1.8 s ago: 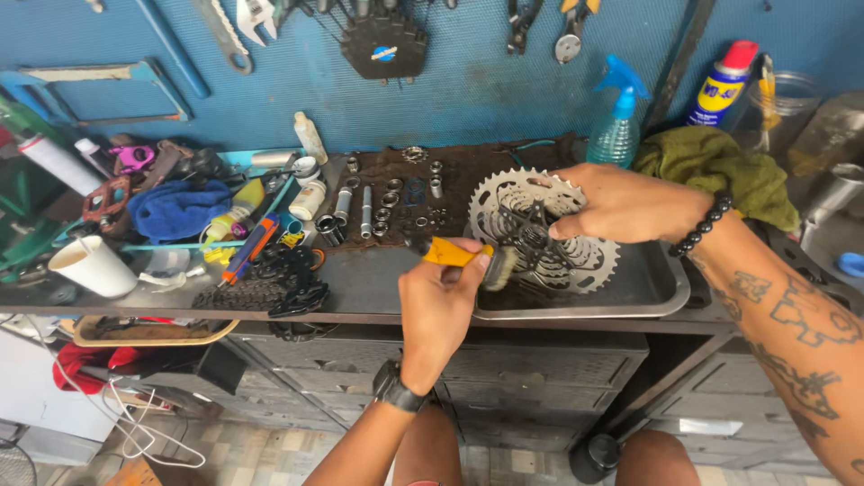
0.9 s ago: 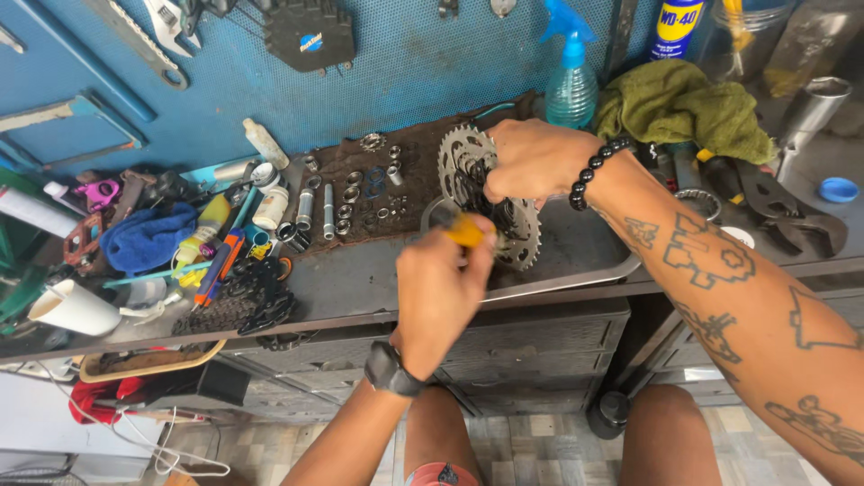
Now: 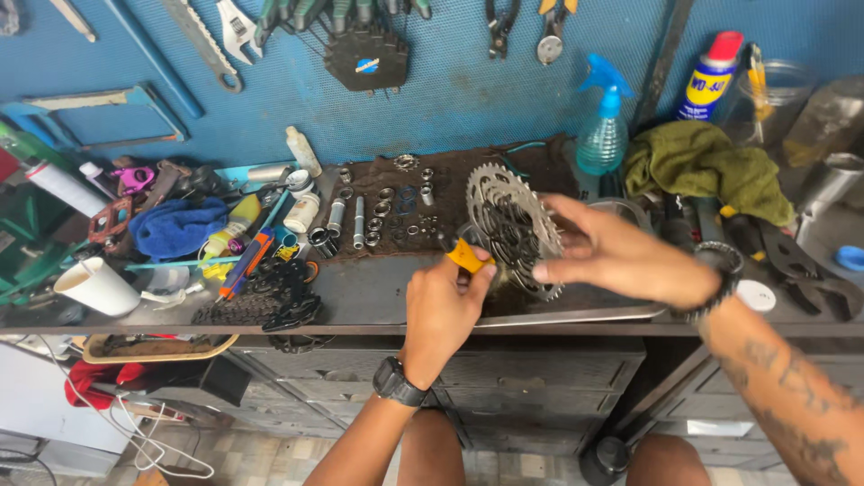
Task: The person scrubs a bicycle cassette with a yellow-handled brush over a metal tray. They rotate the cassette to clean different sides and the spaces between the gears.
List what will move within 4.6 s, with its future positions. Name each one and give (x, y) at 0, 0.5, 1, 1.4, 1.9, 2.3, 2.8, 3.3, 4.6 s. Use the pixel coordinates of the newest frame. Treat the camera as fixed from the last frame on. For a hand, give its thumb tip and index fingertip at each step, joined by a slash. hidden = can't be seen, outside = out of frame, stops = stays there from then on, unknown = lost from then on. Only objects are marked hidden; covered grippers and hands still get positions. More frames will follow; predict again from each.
silver bicycle cassette: (516, 231) (557, 229) (544, 231) stops
yellow-handled cleaning brush: (467, 257) (484, 281) (516, 291) (518, 269) (528, 269) (483, 238) (484, 235) (523, 273) (479, 246)
left hand: (492, 267)/(484, 256) (496, 293)/(488, 277) (510, 299)/(521, 260) (517, 281)/(519, 255) (525, 269)/(524, 255) (515, 245)/(507, 248) (515, 243)/(510, 245) (519, 281)/(524, 256) (499, 269)/(491, 265)
right hand: (540, 266)/(537, 203) (580, 207)/(565, 193) (560, 237)/(554, 188) (562, 242)/(559, 192) (561, 245)/(563, 196) (564, 242)/(570, 189) (563, 242)/(570, 189) (566, 245)/(580, 191) (562, 244)/(561, 190)

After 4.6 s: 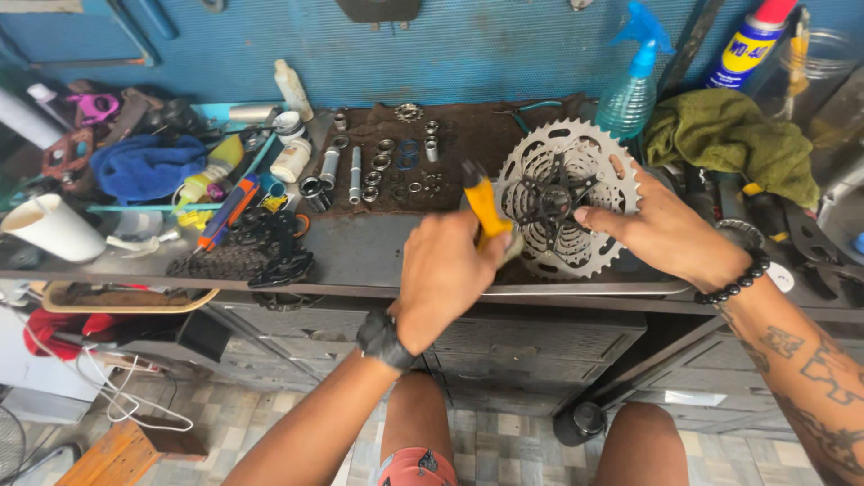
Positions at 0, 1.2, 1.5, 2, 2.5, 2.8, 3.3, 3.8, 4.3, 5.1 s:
silver bicycle cassette: (566, 200) (569, 199) (569, 198) (597, 206) (588, 208) (583, 199) (584, 197) (582, 201) stops
yellow-handled cleaning brush: (489, 211) (512, 245) (538, 253) (512, 256) (533, 275) (499, 201) (511, 210) (502, 213) (490, 215) (512, 238)
left hand: (509, 238)/(500, 233) (532, 262)/(536, 239) (551, 270)/(559, 245) (511, 268)/(526, 244) (513, 259)/(544, 230) (528, 221)/(528, 208) (534, 229)/(535, 211) (523, 232)/(513, 217) (525, 230)/(524, 212) (520, 244)/(518, 222)
right hand: (582, 214)/(586, 151) (585, 215)/(589, 154) (585, 215)/(585, 153) (605, 201)/(605, 161) (595, 207)/(587, 152) (586, 203)/(575, 167) (580, 200)/(575, 164) (581, 203)/(589, 173) (574, 204)/(561, 154) (574, 204)/(579, 173)

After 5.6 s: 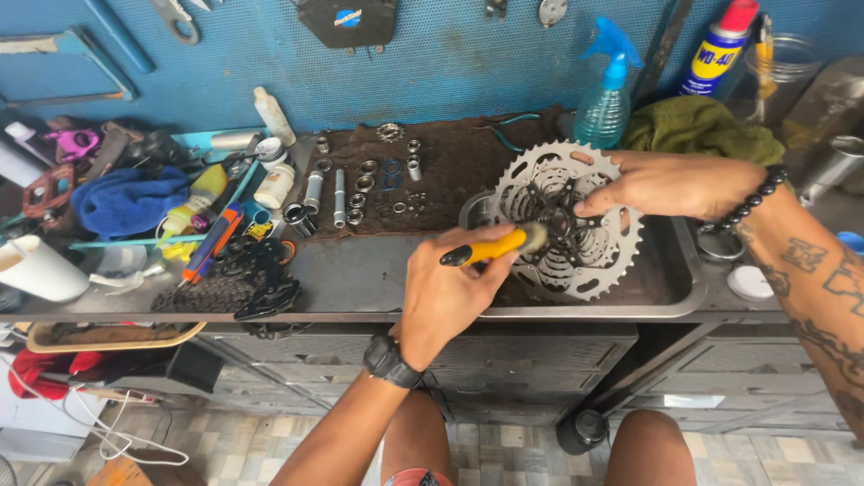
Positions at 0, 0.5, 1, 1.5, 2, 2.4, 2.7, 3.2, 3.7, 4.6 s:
silver bicycle cassette: (567, 220) (573, 222) (573, 226) (575, 226) (575, 226) (558, 214) (579, 220) (581, 220) (579, 216) (584, 223)
yellow-handled cleaning brush: (495, 247) (542, 248) (510, 224) (506, 249) (496, 220) (484, 270) (475, 269) (508, 264) (502, 230) (515, 245)
left hand: (524, 254)/(523, 229) (554, 263)/(555, 233) (537, 228)/(530, 204) (530, 250)/(528, 224) (522, 235)/(517, 200) (498, 279)/(497, 252) (498, 281)/(497, 257) (518, 279)/(526, 244) (533, 242)/(530, 234) (528, 264)/(514, 254)
right hand: (573, 210)/(577, 178) (583, 214)/(581, 183) (577, 186)/(604, 202) (574, 184)/(600, 197) (568, 191)/(604, 213) (582, 245)/(589, 182) (610, 203)/(604, 168) (614, 165)/(581, 175) (608, 161)/(594, 169) (615, 178)/(603, 179)

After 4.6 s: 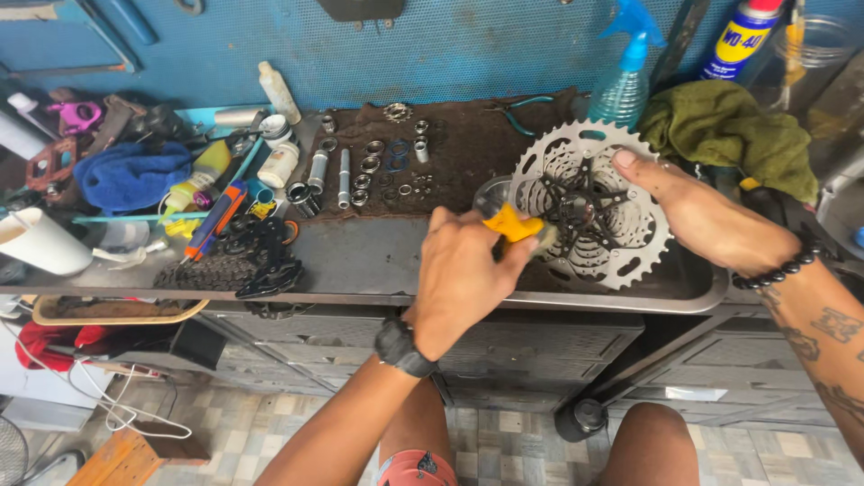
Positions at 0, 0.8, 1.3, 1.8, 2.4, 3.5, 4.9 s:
silver bicycle cassette: (589, 204) (579, 197) (608, 203) (603, 220) (592, 205) (595, 216) (574, 203)
yellow-handled cleaning brush: (516, 227) (490, 210) (457, 237) (457, 214) (455, 217) (452, 205) (445, 209)
left hand: (529, 247)/(515, 236) (522, 230)/(516, 225) (477, 248)/(472, 228) (486, 215)/(483, 211) (463, 201)/(482, 203) (461, 188)/(479, 189) (446, 197)/(467, 198)
right hand: (624, 156)/(610, 158) (609, 159)/(589, 168) (640, 202)/(623, 149) (627, 206)/(610, 165) (618, 196)/(608, 160) (586, 202)/(572, 169) (576, 205)/(567, 170)

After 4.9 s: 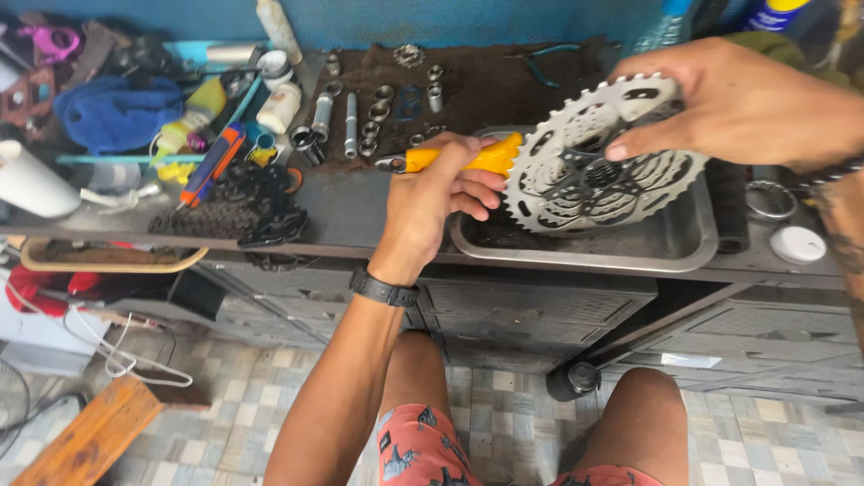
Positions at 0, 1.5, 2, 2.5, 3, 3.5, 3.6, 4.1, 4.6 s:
silver bicycle cassette: (605, 157) (603, 174) (626, 157) (633, 164) stops
yellow-handled cleaning brush: (463, 158) (474, 173) (468, 143) (469, 159) (456, 176) (469, 159) (467, 172) (468, 162) (472, 191)
left hand: (466, 144)/(487, 148) (508, 165)/(499, 173) (505, 136)/(512, 115) (506, 153)/(514, 134) (495, 167)/(500, 149) (505, 154)/(513, 135) (510, 168)/(517, 150) (508, 159)/(514, 137) (513, 182)/(519, 159)
right hand: (608, 157)/(599, 119) (611, 160)/(587, 136) (638, 140)/(614, 114) (645, 147)/(616, 117) stops

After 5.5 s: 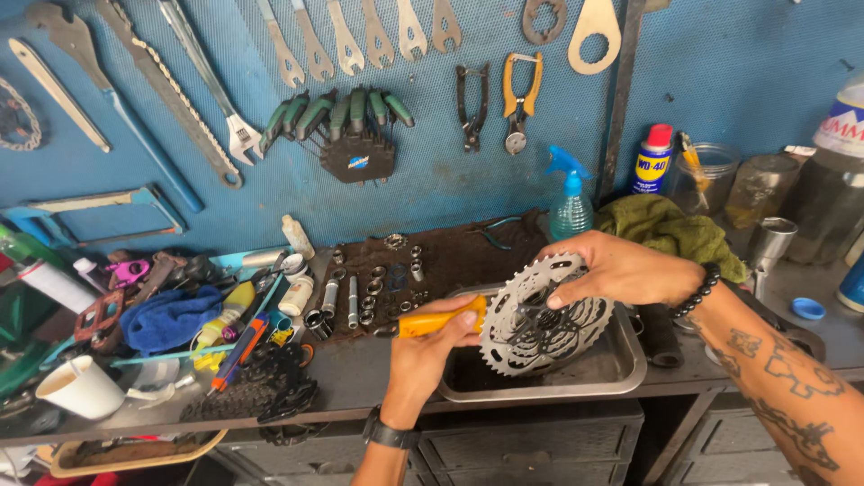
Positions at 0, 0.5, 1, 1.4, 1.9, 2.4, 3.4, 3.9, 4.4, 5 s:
yellow-handled cleaning brush: (440, 321) (442, 329) (440, 285) (445, 263) (443, 273) (441, 281) (439, 292) (450, 274) (423, 281) (453, 313)
left hand: (467, 318)/(469, 302) (471, 323)/(473, 308) (475, 300)/(483, 288) (480, 273)/(488, 261) (476, 284)/(486, 271) (475, 296)/(487, 281) (475, 298)/(484, 280) (480, 285)/(487, 265) (443, 284)/(453, 264) (470, 337)/(472, 321)
right hand: (550, 304)/(531, 288) (556, 299)/(536, 282) (560, 307)/(542, 277) (555, 314)/(541, 290) (557, 303)/(541, 278) (561, 299)/(547, 279) (560, 302)/(546, 280) (555, 302)/(539, 281) (553, 301)/(538, 281) (561, 304)/(545, 273)

